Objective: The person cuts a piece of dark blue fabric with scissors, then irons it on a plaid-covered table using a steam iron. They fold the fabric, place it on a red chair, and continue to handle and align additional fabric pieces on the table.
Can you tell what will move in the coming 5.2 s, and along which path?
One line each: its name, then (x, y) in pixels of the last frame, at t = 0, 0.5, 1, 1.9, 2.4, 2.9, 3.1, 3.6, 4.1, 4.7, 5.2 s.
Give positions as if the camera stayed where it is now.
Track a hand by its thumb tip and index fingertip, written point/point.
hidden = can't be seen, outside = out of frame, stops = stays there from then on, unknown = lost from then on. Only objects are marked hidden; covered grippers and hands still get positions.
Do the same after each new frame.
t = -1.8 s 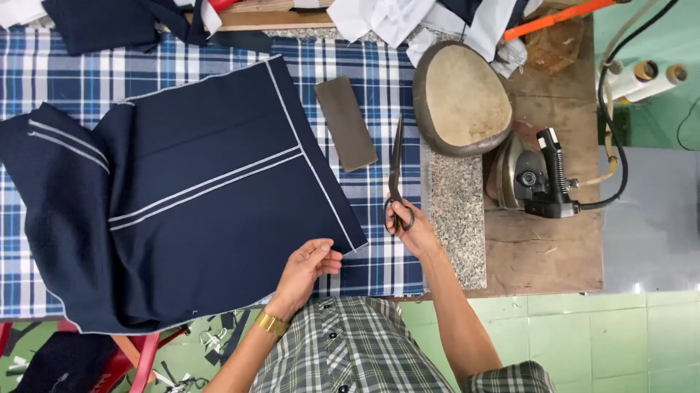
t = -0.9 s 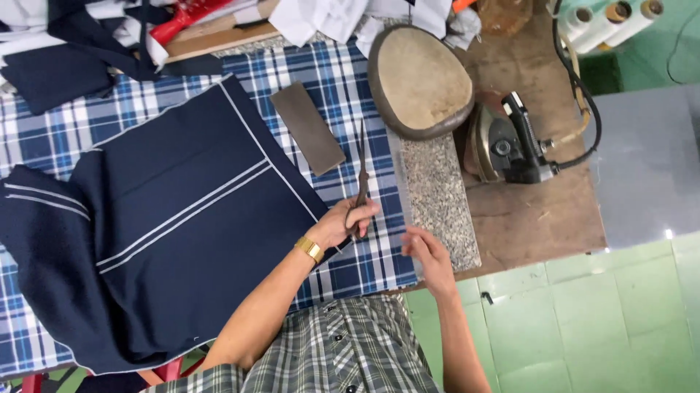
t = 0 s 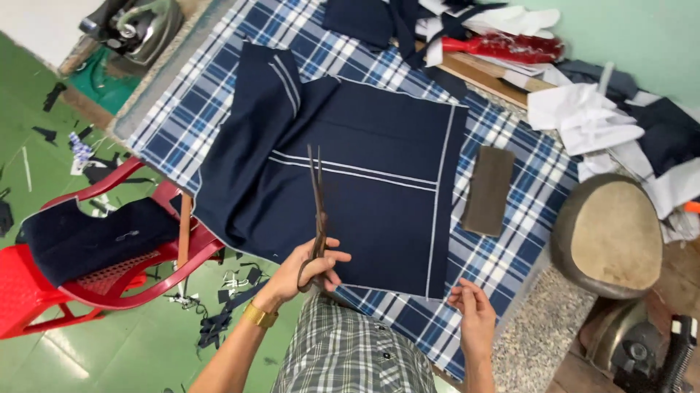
large dark tailor's scissors: (320, 229) (407, 240) (500, 273) (533, 229) stops
large navy garment with white seams: (328, 180) (328, 180) (328, 180) (328, 180) (325, 167) (311, 165) (293, 149) (302, 181) (349, 206) (348, 253) (366, 230)
flat gray-brown rectangular block: (488, 191) (488, 191) (488, 191) (488, 191) (490, 180) (509, 167) stops
left hand: (334, 258)/(340, 245) (408, 275)/(409, 269) (495, 313)/(490, 310) (209, 184)/(190, 175) (227, 146)/(211, 138) (186, 130)/(191, 143) (166, 107)/(176, 100) (162, 131)/(170, 112) (312, 262)/(337, 248) outside/(346, 375) (300, 217)/(307, 185)
right hand: (467, 288)/(459, 280) (467, 300)/(459, 291) (496, 270)/(496, 260) (526, 233)/(543, 225) (458, 207)/(482, 194) (438, 241)/(459, 239) (427, 250)/(435, 269) (432, 304)/(441, 314) (340, 171)/(378, 159) (374, 225)/(397, 212) (367, 202)/(375, 204)

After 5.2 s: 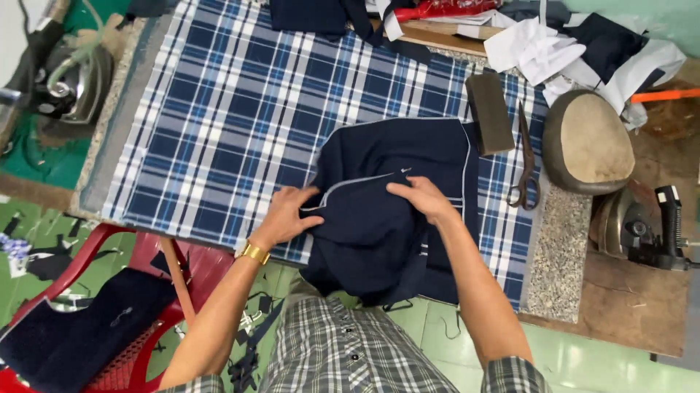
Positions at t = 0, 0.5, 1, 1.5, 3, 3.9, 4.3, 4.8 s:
large navy garment with white seams: (388, 213) (370, 198) (349, 240) (315, 310) (106, 346) (188, 256) stops
small tapered navy fabric piece: hidden hidden hidden hidden hidden (187, 174) (411, 166) (419, 180)
left hand: (325, 224)/(319, 191) (364, 207)/(352, 156) (265, 225)/(286, 241) (197, 326)/(209, 326) (158, 271)/(160, 260) (175, 172)/(179, 165) (400, 160)/(406, 135) (406, 202)/(392, 180)
right hand: (386, 186)/(390, 186) (378, 138)/(383, 142) (324, 294)/(338, 225) (261, 381)/(295, 369) (169, 307)/(170, 291) (270, 205)/(267, 199) (464, 186)/(463, 178) (509, 160)/(540, 156)

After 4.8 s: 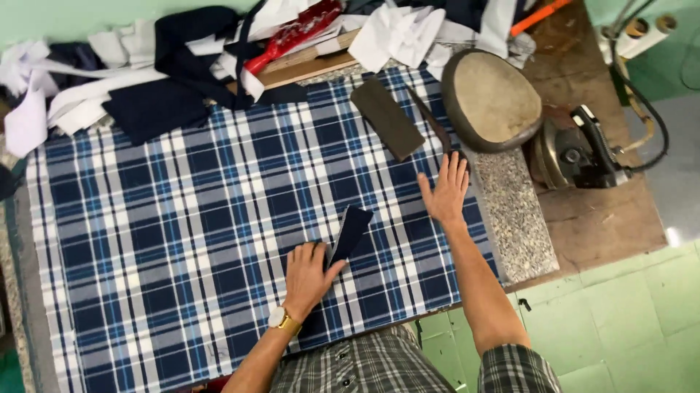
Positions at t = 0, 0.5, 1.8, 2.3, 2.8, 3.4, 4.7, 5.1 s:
small tapered navy fabric piece: (349, 235) (365, 226) (371, 231) (363, 238) (364, 239) (369, 241) stops
steam iron with black handle: (574, 153) (574, 153) (574, 153) (574, 153) (574, 153) (574, 153) (574, 155) (587, 178)
left hand: (346, 263)/(326, 247) (359, 242)/(360, 234) (330, 235)/(338, 235) (353, 263)/(342, 235) (335, 247)/(334, 229) (332, 257)/(337, 238) (378, 270)/(360, 238) (379, 271)/(362, 239)
right hand: (419, 175)/(445, 156) (373, 201)/(361, 192) (408, 231)/(397, 227) (373, 262)/(379, 228) (390, 238)/(385, 220) (406, 247)/(393, 236) (571, 139)/(591, 130) (593, 146)/(610, 169)

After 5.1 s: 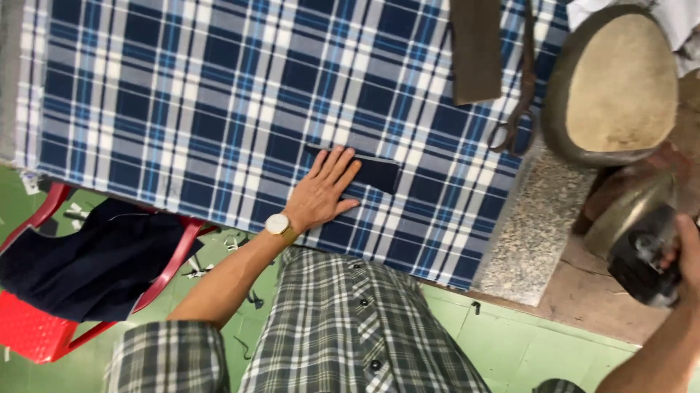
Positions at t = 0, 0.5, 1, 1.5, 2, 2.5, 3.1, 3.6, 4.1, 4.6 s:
small tapered navy fabric piece: (366, 171) (363, 171) (361, 171) (363, 170) (351, 169) (329, 159) (327, 156) (326, 155) (326, 155) hidden
steam iron with black handle: (643, 242) (525, 262) (438, 212) (454, 222) (442, 229) (368, 179) (309, 126) (409, 170) (403, 167) (331, 156)
flat gray-brown rectangular block: (477, 46) (477, 46) (477, 46) (477, 46) (477, 46) (477, 46) (477, 46) (476, 45) (345, 60) (217, 88)
left hand: (359, 203)/(361, 162) (351, 214)/(359, 169) (341, 211)/(357, 169) (341, 208)/(355, 167) (326, 199)/(329, 157) (317, 195)/(319, 156) (265, 66)/(253, 33) (440, 47)/(493, 26) (325, 97)/(331, 43) (222, 120)/(199, 77)
right hand: (678, 215)/(674, 249) (532, 236)/(550, 246) (432, 182)/(461, 188) (455, 189)/(473, 209) (437, 212)/(463, 221) (351, 185)/(382, 186) (265, 151)/(295, 145) (353, 186)/(380, 186) (352, 187)/(382, 185) (269, 166)/(303, 158)

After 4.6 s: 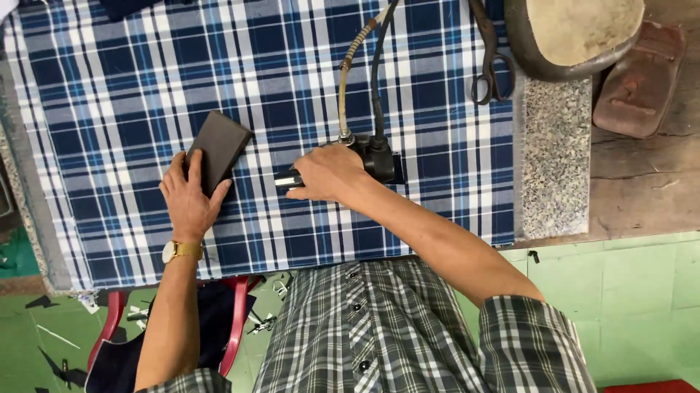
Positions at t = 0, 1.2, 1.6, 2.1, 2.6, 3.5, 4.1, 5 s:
small tapered navy fabric piece: (343, 167) (343, 167) (343, 167) (343, 167) (343, 167) (343, 167) (343, 167) (374, 174)
steam iron with black handle: (337, 169) (490, 184) (489, 183) (487, 183) (485, 182) (488, 181) (485, 179) (628, 174)
flat gray-brown rectangular block: (215, 153) (373, 172) (374, 172) (374, 172) (374, 171) (373, 172) (212, 142) (212, 142)
left hand: (230, 178)/(198, 150) (365, 193)/(379, 170) (366, 192)/(379, 170) (365, 192)/(377, 170) (365, 193)/(377, 170) (365, 191)/(377, 169) (322, 173)/(314, 160) (347, 191)/(335, 176)
right hand: (286, 200)/(312, 181) (469, 161)/(495, 177) (469, 163)/(493, 172) (468, 160)/(495, 173) (466, 160)/(494, 173) (465, 160)/(495, 172) (462, 163)/(493, 173) (624, 142)/(641, 164)

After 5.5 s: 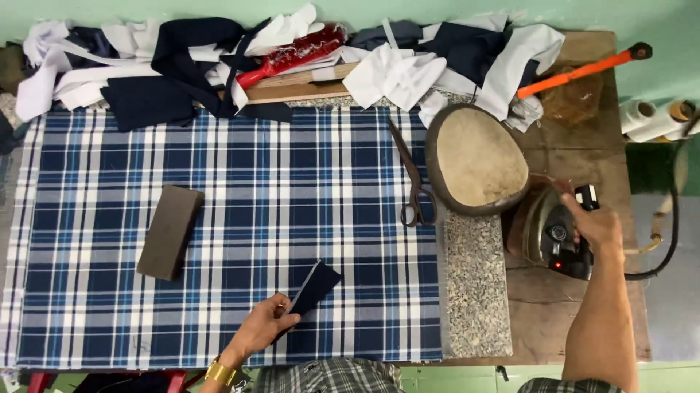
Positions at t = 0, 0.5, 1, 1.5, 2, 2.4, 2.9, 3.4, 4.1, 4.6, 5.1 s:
small tapered navy fabric piece: (312, 291) (276, 238) (270, 240) (294, 285) (295, 287) (297, 284) (292, 269) (292, 271) (293, 272) (250, 286) (111, 307)
left hand: (298, 315)/(286, 316) (265, 262)/(268, 251) (276, 275)/(279, 277) (268, 323)/(261, 335) (267, 321)/(262, 333) (264, 317)/(264, 326) (257, 288)/(258, 299) (256, 291)/(257, 300) (256, 292)/(257, 301) (225, 320)/(229, 323) (114, 331)/(120, 327)
right hand: (562, 194)/(576, 234) (523, 247)/(537, 234) (321, 295)/(317, 287) (313, 268)/(331, 275) (319, 272)/(335, 284) (320, 270)/(336, 282) (324, 260)/(327, 254) (325, 262)/(327, 257) (327, 263)/(327, 257) (271, 265)/(277, 261) (120, 293)/(114, 289)

